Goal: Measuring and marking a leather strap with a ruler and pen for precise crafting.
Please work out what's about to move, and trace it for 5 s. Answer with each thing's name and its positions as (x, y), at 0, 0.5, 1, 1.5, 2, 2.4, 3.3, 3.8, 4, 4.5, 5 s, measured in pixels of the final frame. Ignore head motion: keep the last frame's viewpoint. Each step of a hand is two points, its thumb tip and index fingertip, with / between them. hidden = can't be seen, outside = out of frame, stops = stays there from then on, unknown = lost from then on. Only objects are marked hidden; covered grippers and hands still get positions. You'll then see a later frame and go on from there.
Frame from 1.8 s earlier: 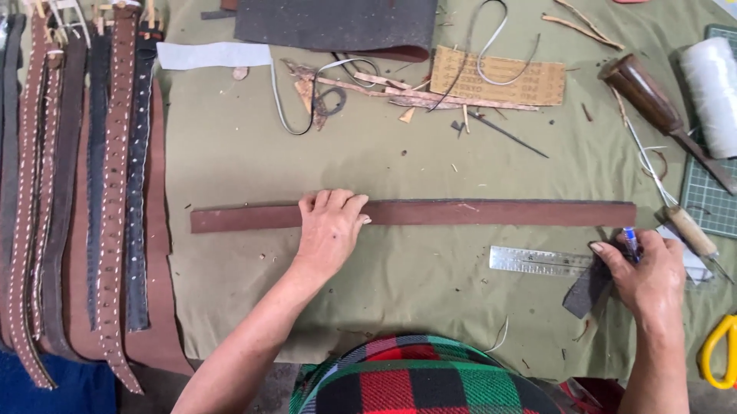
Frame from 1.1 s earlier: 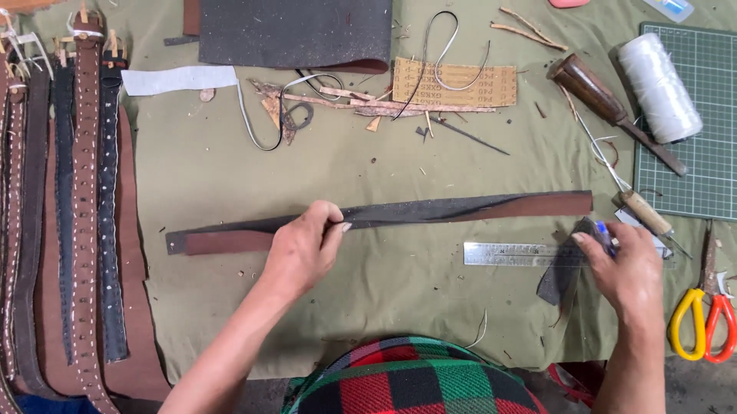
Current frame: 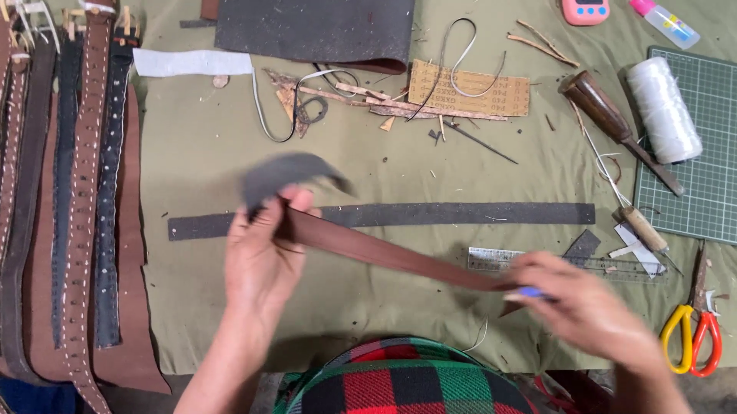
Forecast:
brown leather strap: (328, 236) (431, 236) (440, 235) stops
clear plastic ruler: (567, 266) (567, 266) (567, 266) (554, 263) (554, 303) (391, 299) (278, 261) (272, 249) stops
blue ballpoint pen: (532, 294) (638, 214) (638, 198) (610, 268) (632, 297) (505, 288) (414, 262) (411, 255) stops
left hand: (273, 198)/(280, 181) (297, 221)/(306, 212) (252, 244)/(241, 229) (230, 252)/(215, 237) (282, 287)/(282, 275) (338, 304)/(337, 287) (239, 276)/(224, 260) (235, 265)/(220, 249) (235, 264)/(220, 249) (236, 263)/(225, 250) (236, 263)/(228, 251)
right hand: (516, 301)/(499, 285) (616, 227)/(619, 225) (617, 216)/(626, 204) (594, 287)/(601, 250) (614, 304)/(618, 308) (495, 299)/(488, 284) (407, 271)/(392, 242) (403, 263)/(388, 234) stops

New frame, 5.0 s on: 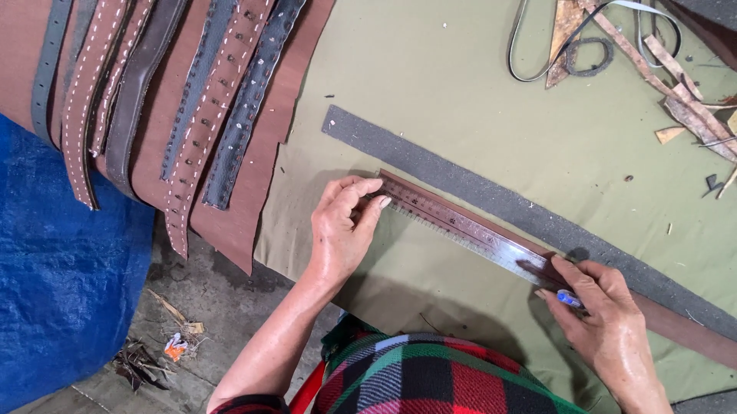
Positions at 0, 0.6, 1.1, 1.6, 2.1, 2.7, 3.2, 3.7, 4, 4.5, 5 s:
clear plastic ruler: (466, 233) (466, 232) (465, 231) (465, 230) (463, 228) (465, 229) (467, 230) (469, 229) (467, 229) (482, 236) (471, 232)
blue ballpoint pen: (570, 300) (571, 300) (565, 300) (564, 298) (561, 294) (563, 290) (565, 290) (565, 289) (564, 290) (600, 348) (612, 332)
left hand: (382, 202)/(379, 183) (385, 201)/(385, 184) (386, 200)/(391, 186) (387, 199)/(391, 184) (387, 200)/(393, 185) (386, 202)/(400, 188) (394, 227)/(427, 207) (389, 247)/(444, 217) (386, 252)/(442, 217) (392, 247)/(448, 219) (403, 249)/(447, 223)
right hand: (549, 299)/(559, 263) (550, 300)/(558, 262) (548, 303)/(558, 263) (549, 300)/(563, 263) (553, 300)/(561, 260) (548, 297)/(561, 258) (548, 295)/(563, 258) (547, 295)/(561, 259) (546, 295)/(559, 259) (589, 347)/(583, 314) outside

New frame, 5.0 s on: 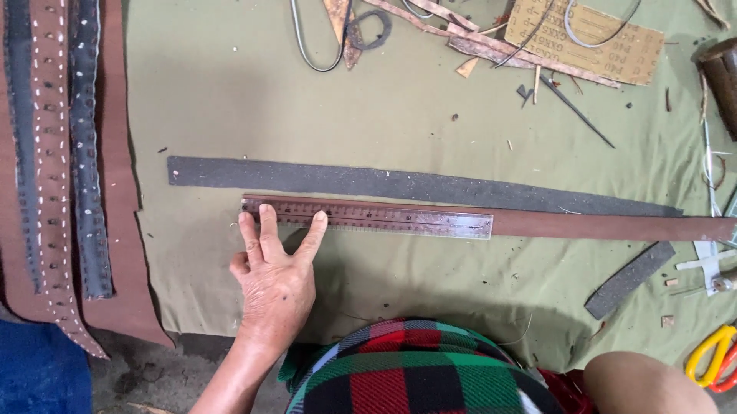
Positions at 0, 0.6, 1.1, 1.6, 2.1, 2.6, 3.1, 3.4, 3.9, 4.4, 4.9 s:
blue ballpoint pen: (492, 254) (507, 235) (509, 232) (508, 231) (395, 232) (285, 209) (272, 209) (272, 206) (279, 209) (309, 209) (344, 214)
left hand: (299, 260)/(323, 220) (304, 261)/(323, 222) (305, 263)/(322, 223) (290, 265)/(322, 217) (283, 277)/(323, 216) (301, 275)/(318, 221) (304, 274)/(318, 222) (304, 275)/(319, 223) (301, 274)/(318, 225) (296, 275)/(318, 223) (295, 274)/(322, 223)
right hand: outside (483, 245)/(494, 210) (482, 241)/(492, 209) (487, 247)/(494, 212) (389, 235)/(381, 230) (278, 206)/(271, 202) (257, 210)/(253, 202) (254, 209)/(252, 205) (263, 209)/(261, 207) (292, 208)/(291, 209) (327, 208)/(324, 211)

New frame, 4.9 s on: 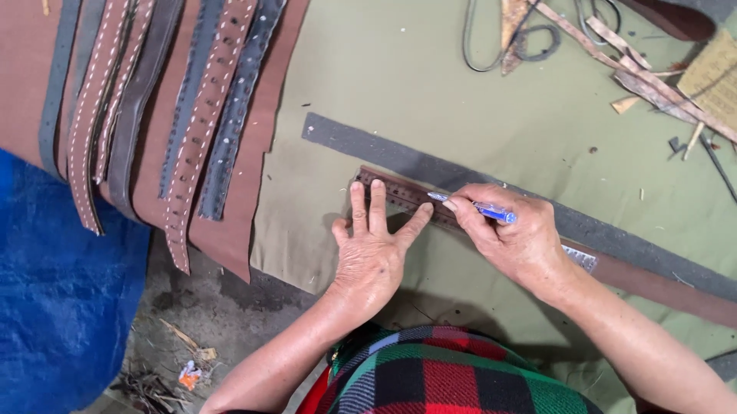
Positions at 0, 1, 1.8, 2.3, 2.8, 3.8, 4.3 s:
brown leather strap: (576, 255) (576, 255) (576, 255) (576, 255) (576, 255) (607, 268) (531, 246)
clear plastic ruler: (473, 219) (474, 222) (472, 224) (473, 222) (476, 224) (508, 278) (513, 283)
blue ballpoint pen: (472, 208) (575, 239) (644, 264) (712, 309) (584, 269) (656, 356) (669, 356)
left hand: (385, 250)/(425, 211) (383, 239)/(428, 207) (384, 237)/(429, 208) (386, 237)/(427, 209) (375, 212)/(385, 188) (365, 189)/(361, 177) (304, 151)/(290, 138)
right hand: (456, 198)/(453, 200) (558, 232)/(559, 238) (626, 256)/(628, 260) (662, 289)/(665, 300) (570, 287)/(586, 257) (623, 353)/(613, 348) (634, 357)/(626, 342)

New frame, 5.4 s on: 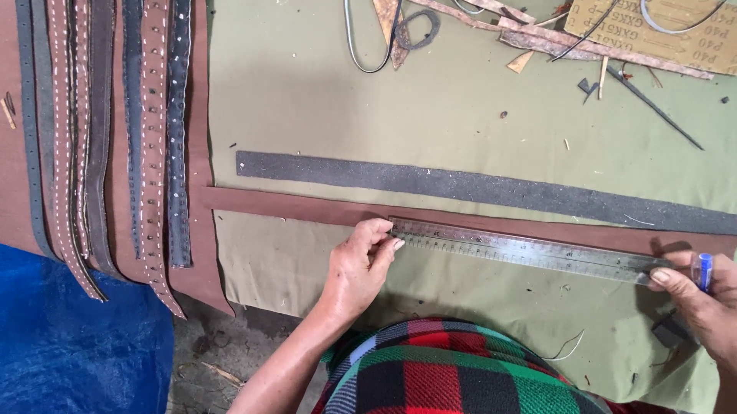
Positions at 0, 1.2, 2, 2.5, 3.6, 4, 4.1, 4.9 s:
blue ballpoint pen: (702, 273) (704, 272) (701, 263) (697, 259) (697, 256) stops
right hand: (658, 272)/(668, 261) (662, 268)/(678, 258) (659, 259)/(682, 250) (657, 258)/(683, 255) (654, 254)/(674, 250) (655, 255)/(682, 247) (657, 257)/(686, 248) (659, 256)/(693, 254)

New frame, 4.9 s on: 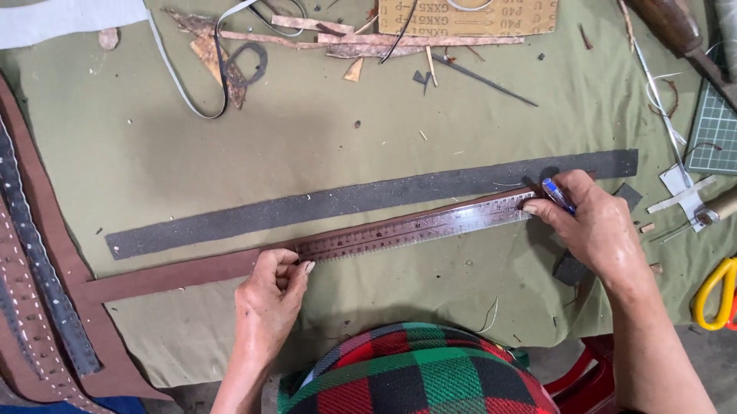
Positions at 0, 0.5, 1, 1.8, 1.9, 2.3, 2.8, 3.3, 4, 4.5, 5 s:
blue ballpoint pen: (557, 194) (557, 194) (559, 193) (572, 210) (570, 208) (569, 207) (569, 203) (605, 205) (323, 246) (322, 247) (356, 238)
left hand: (307, 271)/(296, 261) (309, 270)/(294, 260) (361, 261)/(356, 249) (360, 261)/(385, 236) (361, 263)/(384, 235) (364, 265)/(385, 236) (386, 271)/(382, 234) (384, 286)/(385, 236) (382, 289)/(384, 259) (380, 291)/(383, 264) (376, 286)/(381, 248)
right hand: (529, 206)/(556, 195) (527, 206)/(557, 200) (526, 203)/(563, 204) (539, 222)/(559, 216) (537, 221)/(553, 206) (534, 223)/(550, 201) (536, 217)/(554, 196) (564, 222)/(561, 215) (322, 248)/(312, 241) (317, 248)/(311, 239) (348, 242)/(346, 233)

